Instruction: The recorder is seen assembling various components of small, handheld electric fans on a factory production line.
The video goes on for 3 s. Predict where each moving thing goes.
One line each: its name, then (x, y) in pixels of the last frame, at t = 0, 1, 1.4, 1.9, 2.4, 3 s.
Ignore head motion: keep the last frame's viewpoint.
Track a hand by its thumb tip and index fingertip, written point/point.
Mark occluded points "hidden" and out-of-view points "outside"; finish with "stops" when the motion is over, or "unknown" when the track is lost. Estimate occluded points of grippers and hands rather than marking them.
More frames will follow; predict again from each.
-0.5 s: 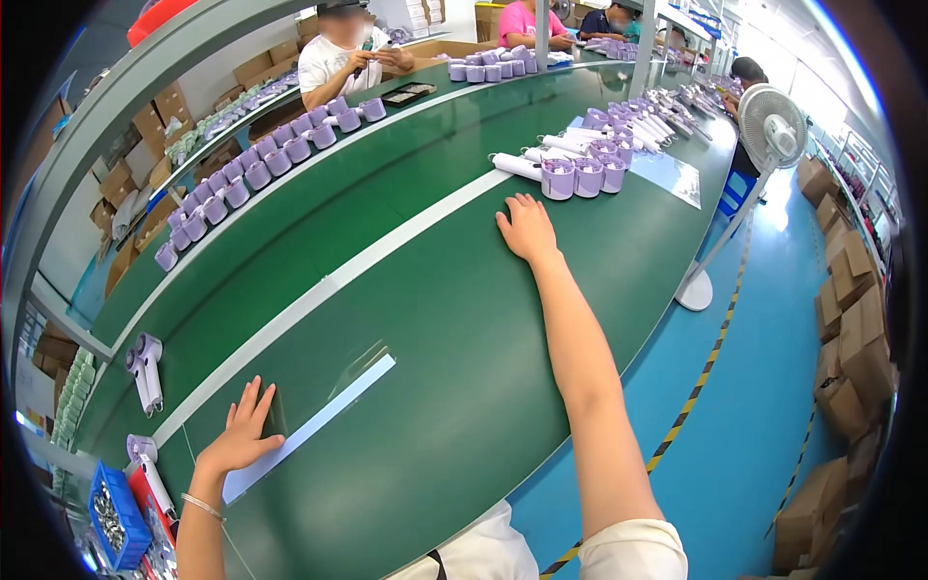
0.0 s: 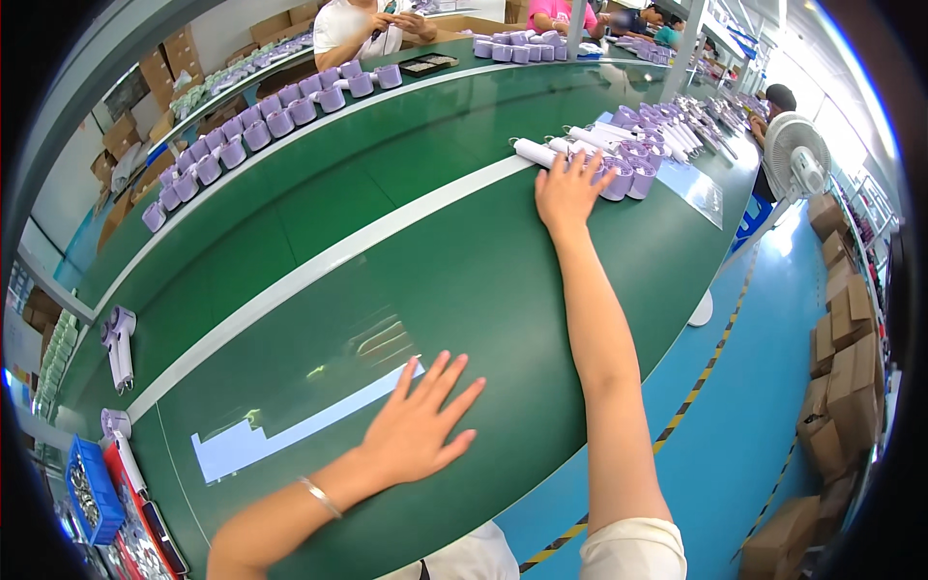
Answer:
white and purple handheld fan: (551, 158) (531, 308) (403, 487) (330, 524) (335, 487) (341, 476)
white and purple handheld fan: (583, 161) (551, 275) (388, 433) (297, 495) (310, 500) (314, 486)
left hand: (469, 436)/(477, 382) (401, 347)/(372, 305) (378, 521)/(353, 454) (348, 572)/(280, 532) (344, 570)/(294, 534) (189, 559)/(159, 549)
right hand: (547, 174)/(562, 156) (555, 329)/(571, 296) (425, 489)/(406, 464) (342, 513)/(282, 456) (333, 479)/(280, 429) (336, 458)/(306, 372)

